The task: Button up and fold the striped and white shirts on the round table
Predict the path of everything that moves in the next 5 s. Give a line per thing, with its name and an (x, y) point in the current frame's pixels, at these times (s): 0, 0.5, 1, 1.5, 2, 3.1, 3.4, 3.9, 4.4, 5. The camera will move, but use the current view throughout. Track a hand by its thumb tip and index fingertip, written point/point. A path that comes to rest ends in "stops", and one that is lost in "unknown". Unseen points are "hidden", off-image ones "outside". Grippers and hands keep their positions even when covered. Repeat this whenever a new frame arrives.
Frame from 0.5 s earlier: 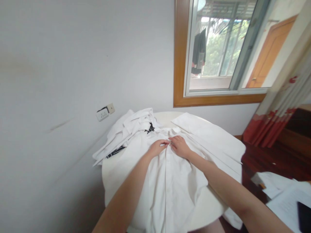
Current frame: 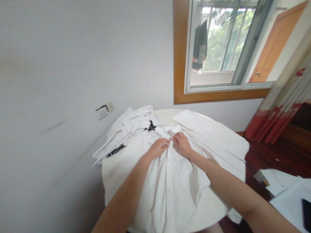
white button-up shirt: (171, 180) (172, 179) (172, 179) (172, 181) (170, 179) (169, 172) (170, 173) (167, 174) stops
right hand: (172, 139)/(173, 142) (173, 139)/(174, 144) (173, 141)/(173, 145) (173, 142)/(173, 146) (173, 140)/(174, 145) (182, 125)/(181, 130) (180, 126)/(181, 132) (178, 129)/(176, 128) (174, 148)/(170, 145) (174, 149)/(173, 149)

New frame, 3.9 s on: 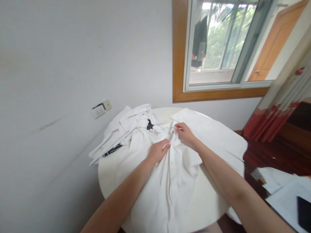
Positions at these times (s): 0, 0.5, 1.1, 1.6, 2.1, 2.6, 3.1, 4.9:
left hand: (169, 145)/(170, 144) (169, 146)/(170, 144) (169, 147)/(170, 147) (170, 147)/(171, 146) (170, 147)/(167, 149) (169, 147)/(168, 148) (170, 147)/(171, 146) (155, 137)/(153, 135)
right hand: (177, 128)/(175, 127) (172, 148)/(168, 144) (172, 148)/(171, 149) (173, 148)/(171, 147) (173, 148)/(173, 148) (173, 147)/(172, 148) (173, 148)/(172, 148) (182, 132)/(181, 135)

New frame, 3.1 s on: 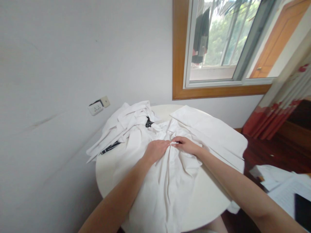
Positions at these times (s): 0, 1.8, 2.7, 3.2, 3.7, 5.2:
white button-up shirt: (163, 173) (159, 171) (159, 171) stops
left hand: (168, 144)/(170, 143) (153, 134)/(152, 132) (168, 155)/(172, 152) (165, 149)/(168, 147) (164, 146)/(166, 144) (167, 151)/(165, 152)
right hand: (172, 145)/(171, 145) (182, 129)/(180, 131) (180, 129)/(179, 132) (170, 146)/(171, 148) (171, 139)/(177, 144) (167, 153)/(165, 151)

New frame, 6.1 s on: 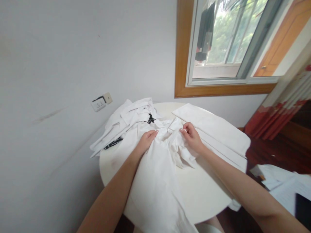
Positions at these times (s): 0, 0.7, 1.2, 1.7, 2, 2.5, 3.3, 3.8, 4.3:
left hand: (158, 132)/(155, 139) (164, 137)/(163, 139) (169, 148)/(170, 146) (165, 144)/(164, 145) (168, 146)/(166, 147) (170, 148)/(167, 149) (168, 146)/(165, 145) (165, 149)/(164, 145) (165, 147)/(166, 144)
right hand: (182, 130)/(183, 131) (181, 129)/(180, 131) (180, 129)/(179, 132) (181, 132)/(180, 129) (172, 150)/(166, 143) (169, 148)/(171, 147) (171, 150)/(169, 150) (171, 155)/(166, 153) (170, 149)/(165, 147)

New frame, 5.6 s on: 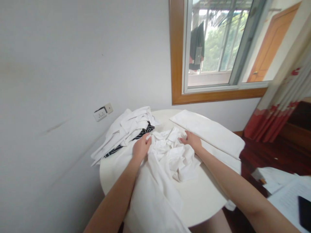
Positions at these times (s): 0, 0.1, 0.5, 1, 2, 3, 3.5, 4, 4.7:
white button-up shirt: (160, 170) (160, 171) (158, 172) (156, 152) hidden (123, 127) stops
white collared shirt: (209, 131) (209, 131) (209, 131) (209, 131) (209, 131) (209, 131) (209, 131) (205, 142) (197, 162)
left hand: (151, 138)/(149, 134) (151, 138)/(145, 132) (149, 136)/(145, 136) (130, 60)/(135, 77) unknown
right hand: (180, 139)/(185, 132) (179, 141)/(185, 136) (182, 135)/(182, 133) (177, 77)/(179, 71) (175, 140)/(173, 140) (175, 141)/(172, 141) (217, 125)/(216, 121) unknown

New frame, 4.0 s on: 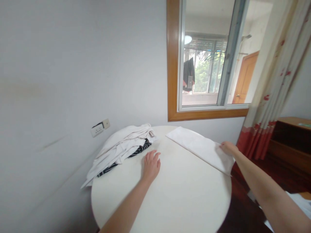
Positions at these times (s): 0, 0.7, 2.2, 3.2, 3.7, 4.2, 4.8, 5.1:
white collared shirt: (200, 158) (194, 179) (172, 208) (189, 190) (175, 191) (167, 195) (167, 197) (165, 189)
left hand: (158, 160)/(161, 154) (149, 153)/(149, 148) (157, 194)/(154, 193) (148, 156)/(151, 154) unknown

